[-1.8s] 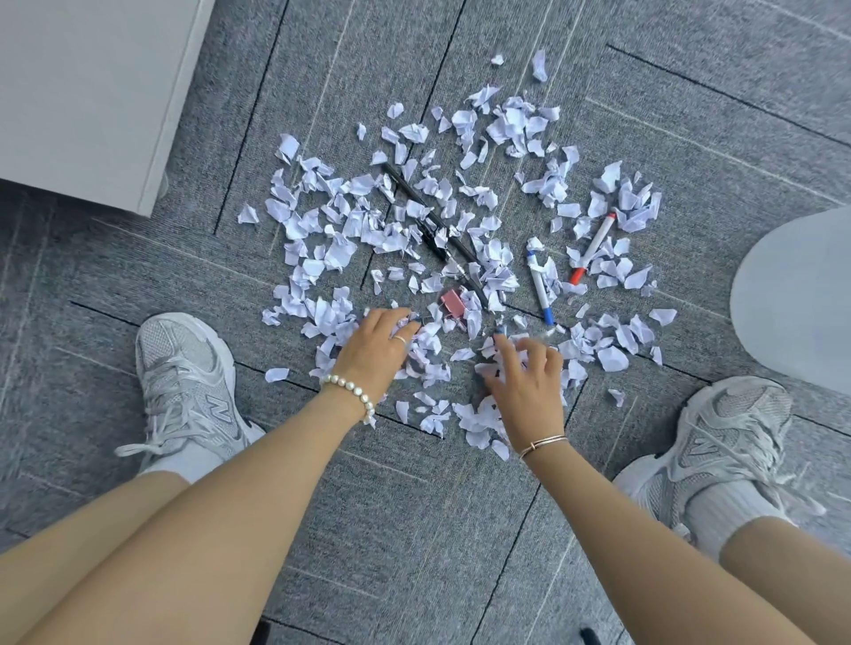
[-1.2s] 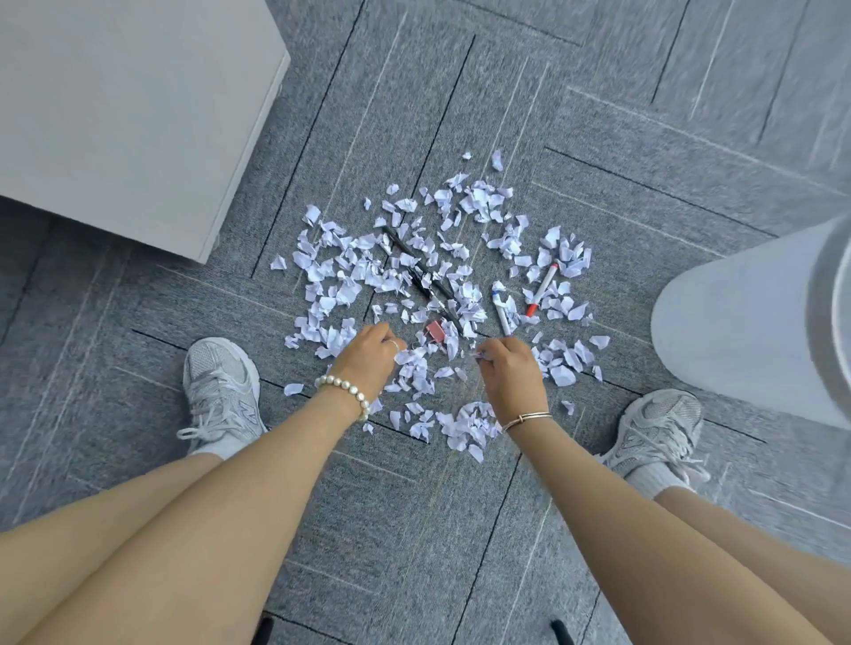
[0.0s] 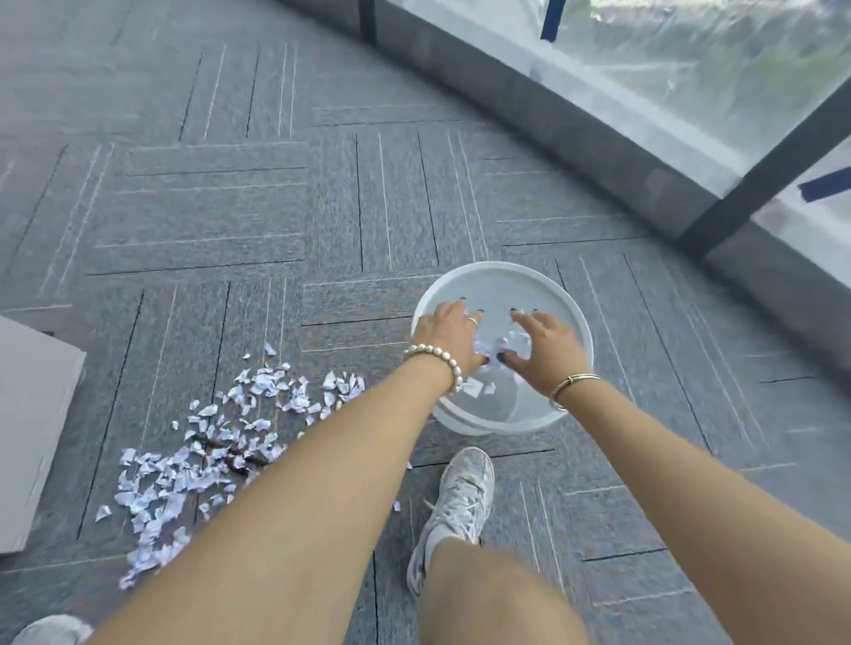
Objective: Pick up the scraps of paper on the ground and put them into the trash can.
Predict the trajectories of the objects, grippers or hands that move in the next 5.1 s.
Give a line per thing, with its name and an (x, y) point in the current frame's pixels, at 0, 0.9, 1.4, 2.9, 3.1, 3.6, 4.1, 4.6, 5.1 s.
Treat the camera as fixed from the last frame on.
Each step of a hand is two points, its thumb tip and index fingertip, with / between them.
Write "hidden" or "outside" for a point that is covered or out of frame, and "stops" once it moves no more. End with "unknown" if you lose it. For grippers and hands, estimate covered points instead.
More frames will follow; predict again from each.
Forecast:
white paper scraps: (495, 352) (336, 476) (336, 476) (313, 448) (314, 445) (312, 434) (299, 396) (302, 367) (382, 315)
left hand: (487, 349)/(479, 306) (272, 372)/(262, 321) (162, 486)/(164, 452) (198, 495)/(194, 466) (186, 483)/(191, 461) (180, 470)/(177, 456) (115, 440)/(120, 431) (112, 465)/(106, 458) (284, 380)/(273, 374)
right hand: (503, 351)/(514, 313) (302, 353)/(316, 321) (238, 454)/(242, 458) (243, 444)/(247, 425) (244, 440)/(247, 429) (246, 421)/(258, 419) (192, 406)/(210, 408) (175, 424)/(200, 427) (338, 339)/(356, 345)

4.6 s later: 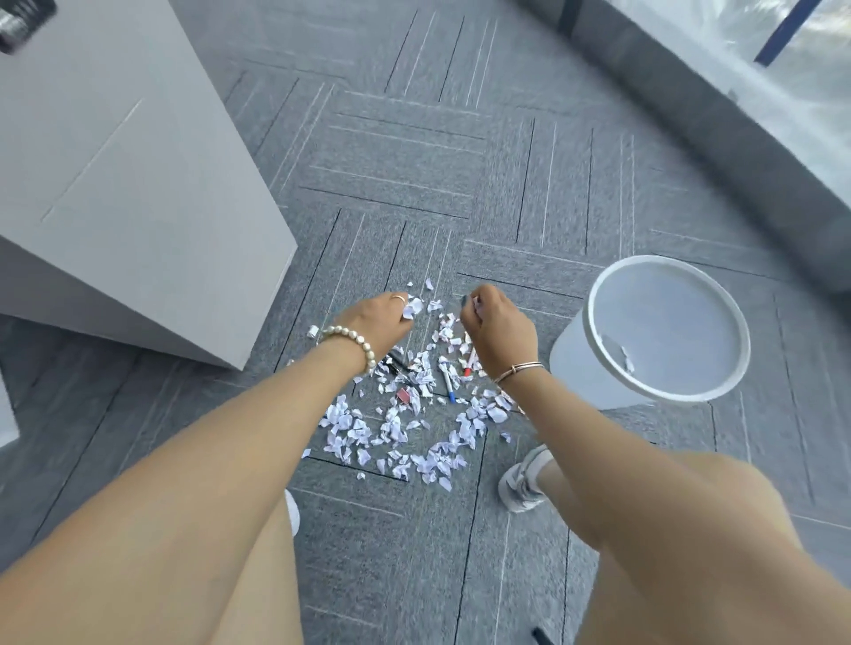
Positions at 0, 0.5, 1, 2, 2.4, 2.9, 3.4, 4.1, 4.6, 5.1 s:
white paper scraps: (439, 309) (521, 285) (617, 310) (422, 413) stops
left hand: (414, 312)/(401, 309) (540, 292)/(526, 286) (658, 291)/(647, 285) (664, 280)/(666, 251) (507, 266)/(503, 239) (379, 369)/(372, 365) (383, 401)/(381, 384) (378, 386)/(376, 362) (376, 382)/(375, 359) (375, 375)/(373, 360)
right hand: (468, 297)/(474, 305) (602, 271)/(605, 281) (699, 280)/(701, 294) (681, 272)/(689, 260) (529, 246)/(534, 237) (425, 377)/(429, 372) (428, 393)/(427, 389) (417, 377)/(421, 380) (400, 366)/(408, 366) (404, 363)/(412, 365)

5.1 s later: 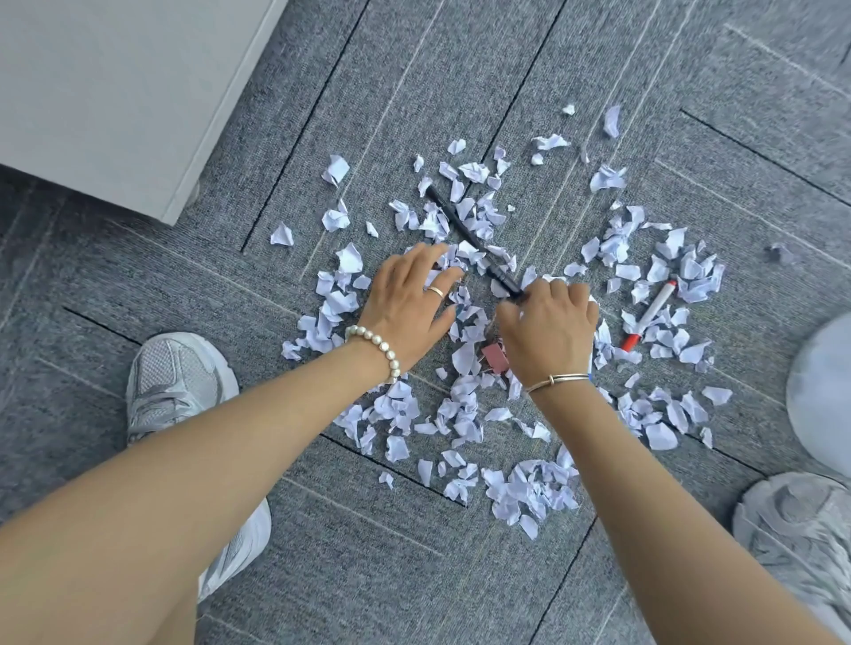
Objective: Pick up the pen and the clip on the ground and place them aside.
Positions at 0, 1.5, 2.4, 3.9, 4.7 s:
thin black pen: (475, 241) (651, 284) (619, 301) (479, 337) (514, 324)
black click pen: hidden (667, 297) (637, 314) (505, 341) (537, 331)
red-capped marker: (649, 314) (684, 298) (640, 308) (494, 340) (530, 332)
blue-capped marker: (590, 356) (590, 356) (590, 356) (516, 336) (543, 324)
pink binder clip: (496, 358) (496, 358) (496, 358) (491, 365) (508, 339)
left hand: (451, 306)/(448, 267) (488, 306)/(488, 271) (482, 313)/(493, 269) (445, 307)/(461, 269) (452, 310)/(460, 266)
right hand: (517, 297)/(527, 300) (646, 315)/(674, 320) (605, 332)/(619, 336) (482, 358)/(512, 370) (499, 345)/(536, 357)

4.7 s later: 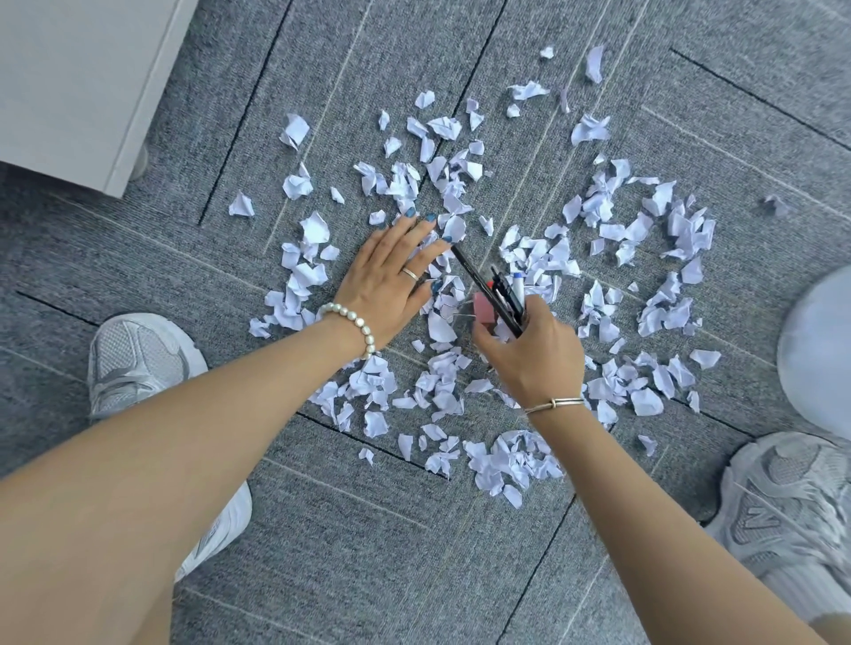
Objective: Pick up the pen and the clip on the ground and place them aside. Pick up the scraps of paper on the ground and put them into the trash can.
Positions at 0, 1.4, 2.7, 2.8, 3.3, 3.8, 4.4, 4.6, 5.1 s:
white paper scraps: (472, 326) (472, 326) (472, 326) (472, 326) (471, 269) (476, 282) (507, 250) (575, 207) outside
thin black pen: (487, 290) (532, 211) (668, 106) (687, 127) stops
black click pen: (507, 295) (547, 229) (711, 103) (730, 130) stops
red-capped marker: (503, 298) (529, 248) (701, 123) (704, 151) stops
blue-capped marker: (517, 289) hidden (713, 79) (714, 100) stops
pink binder clip: (484, 307) (511, 253) (692, 92) stops
left hand: (427, 280)/(434, 232) (439, 255)/(443, 231) (438, 221)/(440, 175) (415, 198)/(403, 138) (444, 242)/(435, 186) (457, 301)/(460, 247) (502, 225)/(486, 205) (744, 173)/(668, 178) unknown
right hand: (477, 314)/(516, 325) (499, 249)/(519, 265) (664, 146)/(740, 89) (670, 142)/(756, 77) (526, 284)/(545, 229) (488, 304)/(505, 259) (631, 257)/(628, 261) outside unknown

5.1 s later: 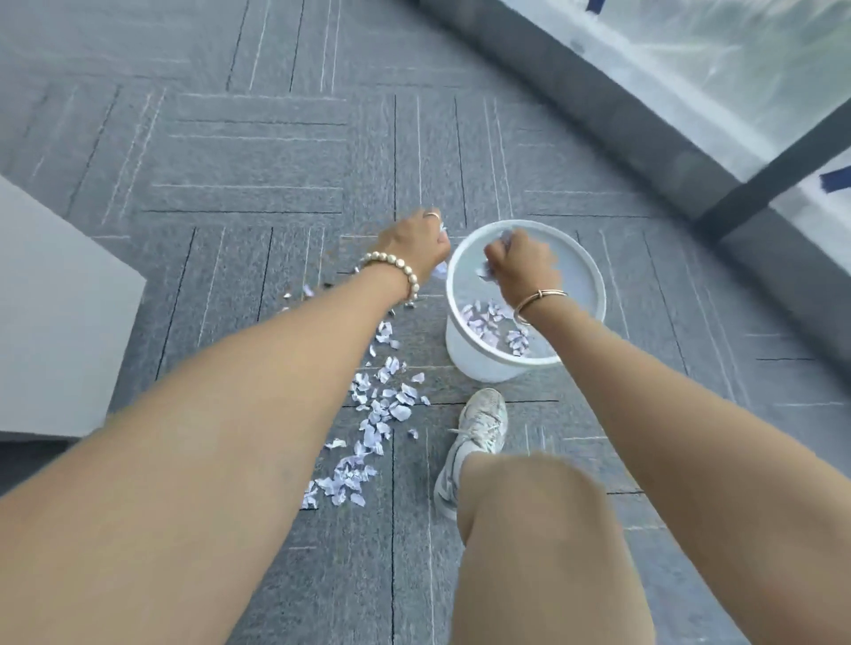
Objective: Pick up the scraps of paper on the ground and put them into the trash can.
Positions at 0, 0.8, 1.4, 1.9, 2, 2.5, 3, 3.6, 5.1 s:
white paper scraps: (472, 255) (343, 439) (343, 439) (343, 439) (343, 439) (343, 439) (331, 434) (330, 434) (308, 424)
left hand: (437, 229)/(427, 231) (527, 266)/(519, 238) (364, 259)/(355, 227) (268, 376)/(265, 347) (269, 386)/(264, 359) (271, 354)/(258, 329) (278, 423)/(280, 398) (255, 422)/(236, 399) (275, 426)/(270, 407)
right hand: (493, 238)/(502, 248) (533, 275)/(550, 255) (378, 249)/(389, 231) (284, 370)/(288, 354) (291, 378)/(290, 363) (289, 342)/(297, 312) (301, 423)/(294, 399) (321, 410)/(335, 372) (292, 423)/(282, 407)

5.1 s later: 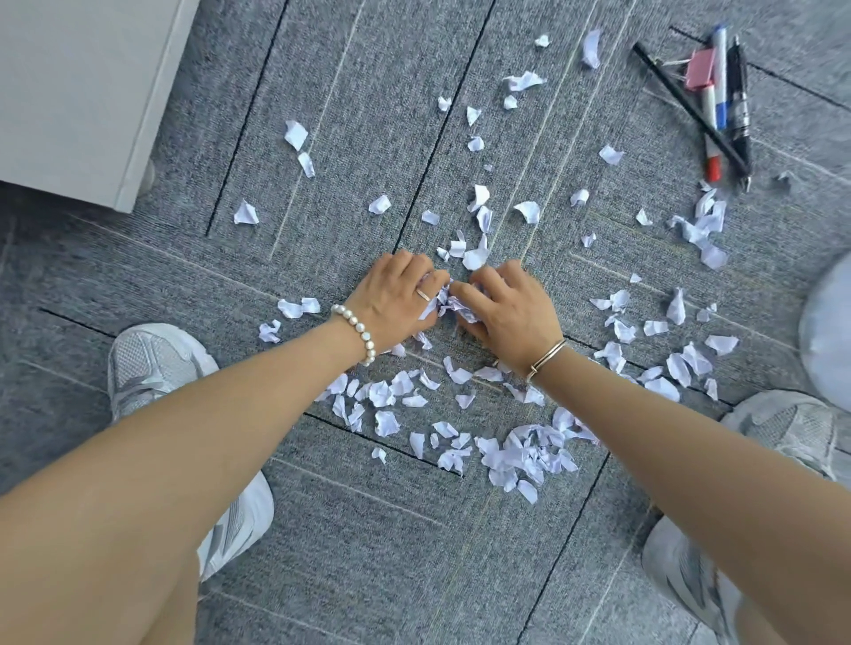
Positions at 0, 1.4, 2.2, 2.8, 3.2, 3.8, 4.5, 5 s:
white paper scraps: (449, 301) (526, 219) outside outside outside outside stops
left hand: (431, 312)/(435, 276) (480, 219)/(453, 202) unknown
right hand: (459, 319)/(456, 285) (616, 258)/(653, 267) unknown

